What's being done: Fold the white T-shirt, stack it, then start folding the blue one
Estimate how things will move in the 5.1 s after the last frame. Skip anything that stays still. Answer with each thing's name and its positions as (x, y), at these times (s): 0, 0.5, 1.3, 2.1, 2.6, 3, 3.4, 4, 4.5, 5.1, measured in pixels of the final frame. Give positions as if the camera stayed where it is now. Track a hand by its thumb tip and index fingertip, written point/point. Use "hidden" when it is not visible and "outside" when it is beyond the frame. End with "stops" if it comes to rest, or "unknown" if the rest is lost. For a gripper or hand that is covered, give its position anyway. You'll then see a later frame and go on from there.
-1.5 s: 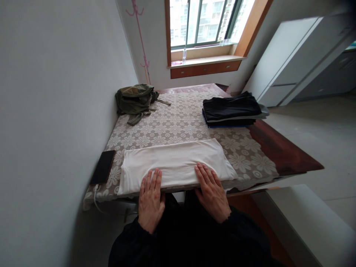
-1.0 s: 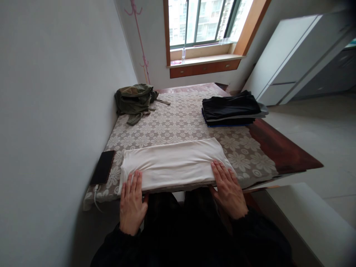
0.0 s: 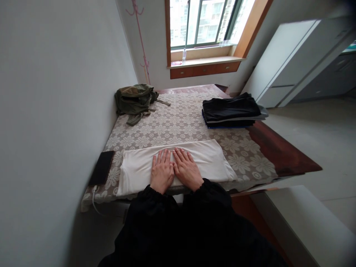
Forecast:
left hand: (171, 164)/(170, 152) (146, 166)/(143, 155) (170, 159)/(169, 148) (140, 163)/(135, 153) (139, 166)/(135, 156) (139, 171)/(135, 159) (138, 179)/(134, 165) (133, 199)/(124, 183) (129, 205)/(131, 204) (128, 192)/(128, 197)
right hand: (174, 163)/(173, 152) (201, 157)/(203, 146) (177, 159)/(177, 147) (207, 154)/(209, 143) stops

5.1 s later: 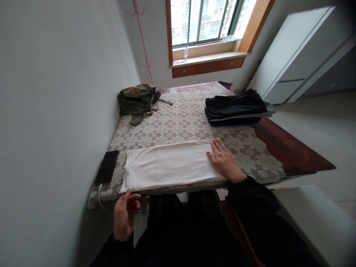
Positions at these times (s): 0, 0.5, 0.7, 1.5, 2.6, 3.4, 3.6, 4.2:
white T-shirt: (177, 164) (177, 163) (177, 163) (198, 159) (201, 160) (202, 160) stops
left hand: (132, 190)/(133, 195) (120, 192)/(138, 177) (119, 190)/(138, 174) (232, 194)/(234, 179) (212, 208)/(212, 207) (211, 210)/(204, 216) stops
right hand: (209, 153)/(212, 142) (209, 153)/(210, 143) (209, 157)/(205, 147) (210, 153)/(203, 149) (221, 160)/(217, 145) (223, 158)/(218, 141) (224, 158)/(220, 141) (227, 159)/(226, 143)

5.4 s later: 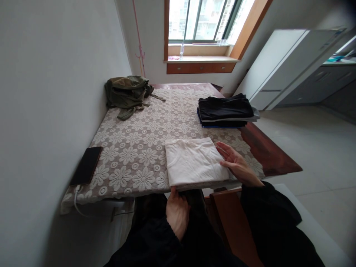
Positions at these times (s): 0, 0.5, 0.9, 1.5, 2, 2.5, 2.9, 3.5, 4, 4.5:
left hand: (188, 207)/(182, 208) (189, 207)/(182, 202) (190, 207)/(183, 202) (189, 209)/(181, 203) (191, 213)/(186, 214) (179, 176)/(183, 167) (184, 164)/(183, 151) stops
right hand: (217, 161)/(218, 144) (213, 163)/(213, 148) (198, 167)/(186, 159) (169, 157)/(163, 146) (175, 166)/(166, 154) (180, 166)/(176, 152) (186, 165)/(182, 150) (190, 157)/(189, 145) (192, 159)/(189, 146) (188, 163)/(188, 152)

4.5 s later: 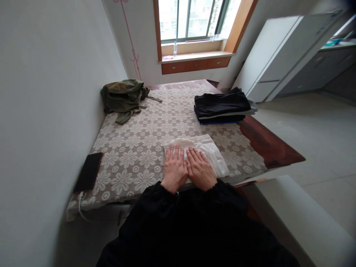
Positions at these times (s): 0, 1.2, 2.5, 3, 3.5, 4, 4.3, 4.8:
left hand: (186, 162)/(184, 149) (191, 183)/(188, 165) (192, 186)/(193, 169) (191, 186)/(194, 170) unknown
right hand: (188, 163)/(187, 151) (189, 165)/(186, 152) (228, 173)/(212, 162) (223, 169)/(209, 165) (222, 162)/(212, 155) (207, 159)/(202, 158) (210, 158)/(201, 156) (214, 161)/(200, 152)

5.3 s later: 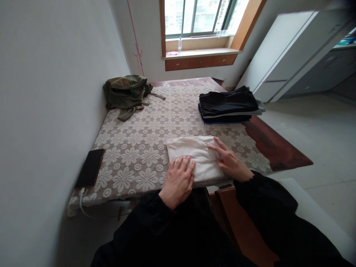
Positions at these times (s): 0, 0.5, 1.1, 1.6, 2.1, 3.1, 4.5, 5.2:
white T-shirt: (197, 159) (197, 159) (197, 159) (197, 159) (198, 160) (201, 157) (185, 189) (196, 203)
left hand: (194, 175)/(196, 162) (194, 170)/(193, 155) (188, 175)/(189, 159) (189, 187)/(189, 165) (180, 189)/(187, 174) (178, 177)/(182, 176) (161, 216)/(156, 201) (170, 217)/(168, 190)
right hand: (219, 160)/(206, 146) (192, 159)/(189, 144) (200, 156)/(198, 141) (206, 161)/(199, 153) (215, 179)/(211, 165) (206, 195)/(201, 192) (211, 197)/(211, 176) (223, 201)/(208, 180)

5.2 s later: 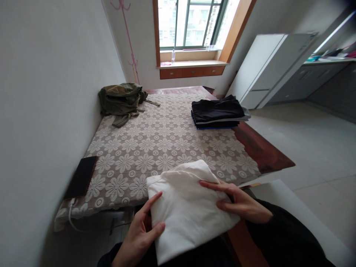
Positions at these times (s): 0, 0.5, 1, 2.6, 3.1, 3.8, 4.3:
white T-shirt: (189, 208) (206, 113) (201, 86) hidden (209, 105) stops
left hand: (164, 224)/(162, 196) (185, 139)/(179, 118) (181, 132)/(181, 127) (181, 132)/(182, 128) stops
right hand: (215, 204)/(200, 184) (223, 108)/(209, 94) (215, 74)/(204, 68) unknown

